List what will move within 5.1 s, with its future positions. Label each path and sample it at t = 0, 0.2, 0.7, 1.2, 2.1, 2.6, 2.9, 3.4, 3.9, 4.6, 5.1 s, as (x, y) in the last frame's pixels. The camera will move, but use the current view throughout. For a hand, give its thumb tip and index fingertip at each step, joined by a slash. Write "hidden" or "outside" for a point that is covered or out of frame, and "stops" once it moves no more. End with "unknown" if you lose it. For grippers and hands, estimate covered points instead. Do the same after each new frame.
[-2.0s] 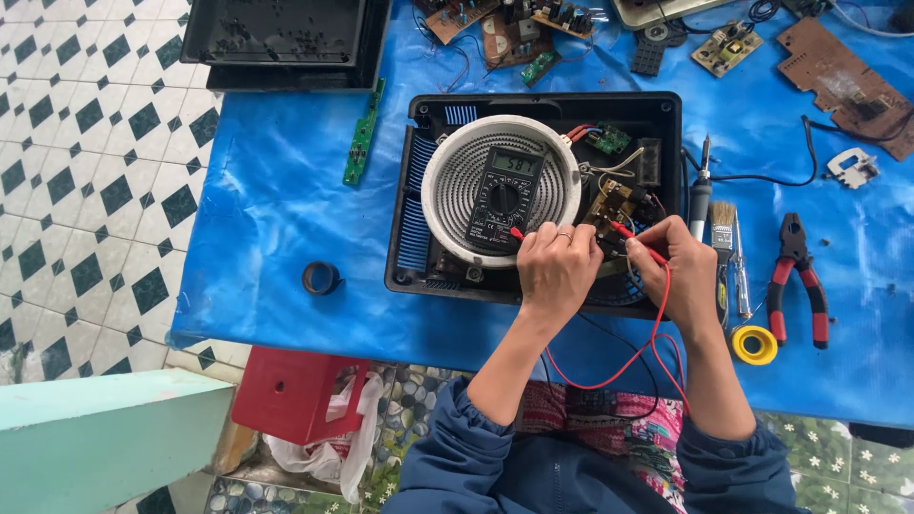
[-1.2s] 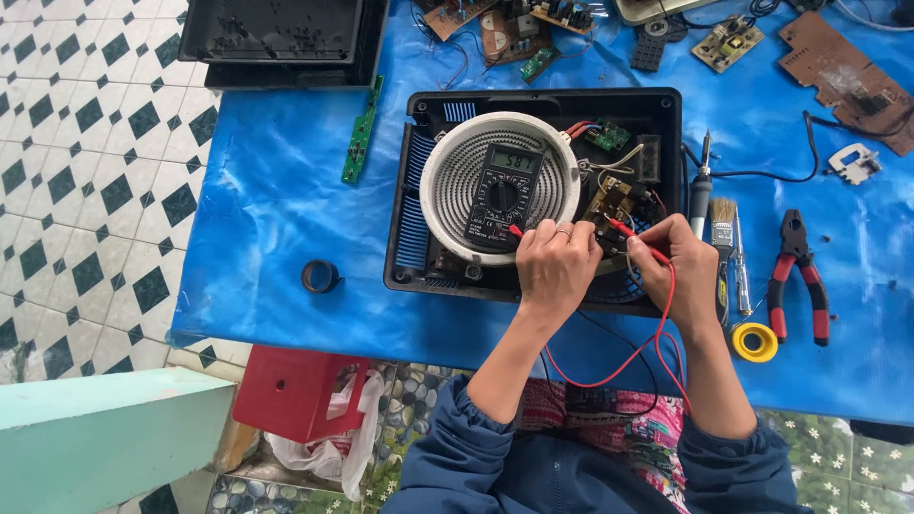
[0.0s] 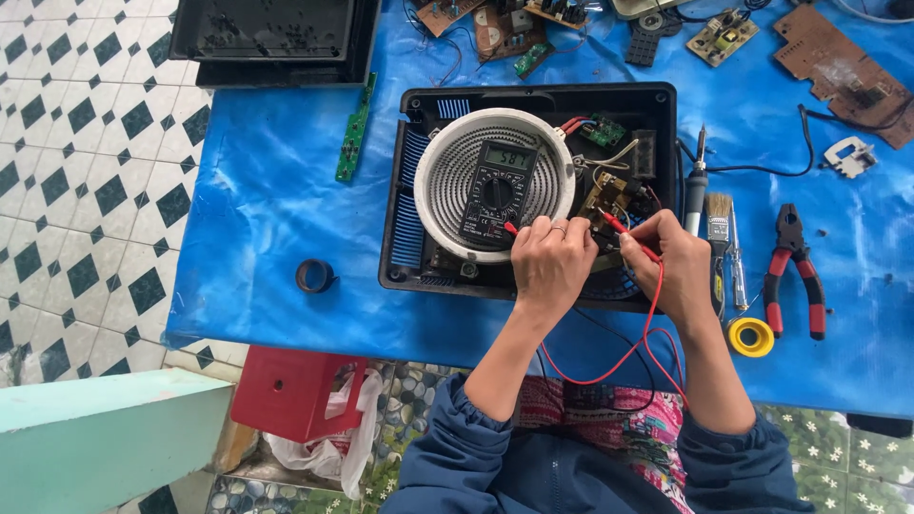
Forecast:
red multimeter probe with lead: (628, 234) (631, 234) (632, 235) (632, 239) (629, 237) (629, 236) (629, 233) (630, 230) (625, 229) (637, 237) (650, 218)
black multimeter probe with lead: (591, 220) (591, 219) (592, 221) (593, 220) (592, 222) (590, 221) (589, 220) (592, 218) (590, 220) (595, 226) (584, 247)
left hand: (580, 232)/(582, 229) (580, 231)/(581, 228) (582, 233)/(583, 229) (582, 233)/(584, 228) (580, 233)/(581, 231) (580, 233)/(580, 231) (581, 235)/(580, 231) (582, 235)/(580, 232) (582, 236)/(580, 234) (586, 234)/(586, 233) (574, 264)/(578, 253)
right hand: (622, 236)/(631, 236) (624, 234)/(635, 235) (625, 237)/(635, 238) (623, 238)/(630, 240) (619, 238)/(630, 238) (621, 238)/(631, 237) (619, 234)/(629, 233) (618, 233)/(629, 230) (615, 234)/(626, 233) (631, 235)/(642, 238) (634, 227)/(652, 222)

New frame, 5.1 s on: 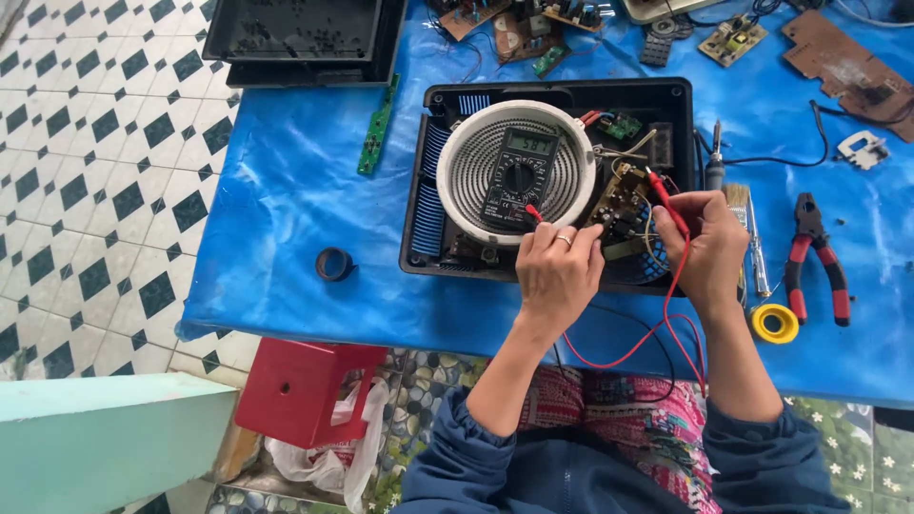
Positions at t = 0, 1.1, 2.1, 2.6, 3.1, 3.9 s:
red multimeter probe with lead: (667, 201) (627, 258) (617, 247) (622, 249) (621, 253) (635, 247)
black multimeter probe with lead: (604, 224) (589, 243) (587, 240) (588, 239) (589, 239) (595, 230)
left hand: (594, 241)/(598, 230) (580, 257)/(584, 251) (579, 256)/(581, 251) (579, 257)/(581, 249) (579, 256)/(583, 248) (588, 263)/(589, 247)
right hand: (651, 212)/(669, 206) (626, 257)/(636, 261) (614, 253)/(623, 253) (619, 252)/(628, 254) (616, 257)/(628, 258) (628, 257)/(634, 247)

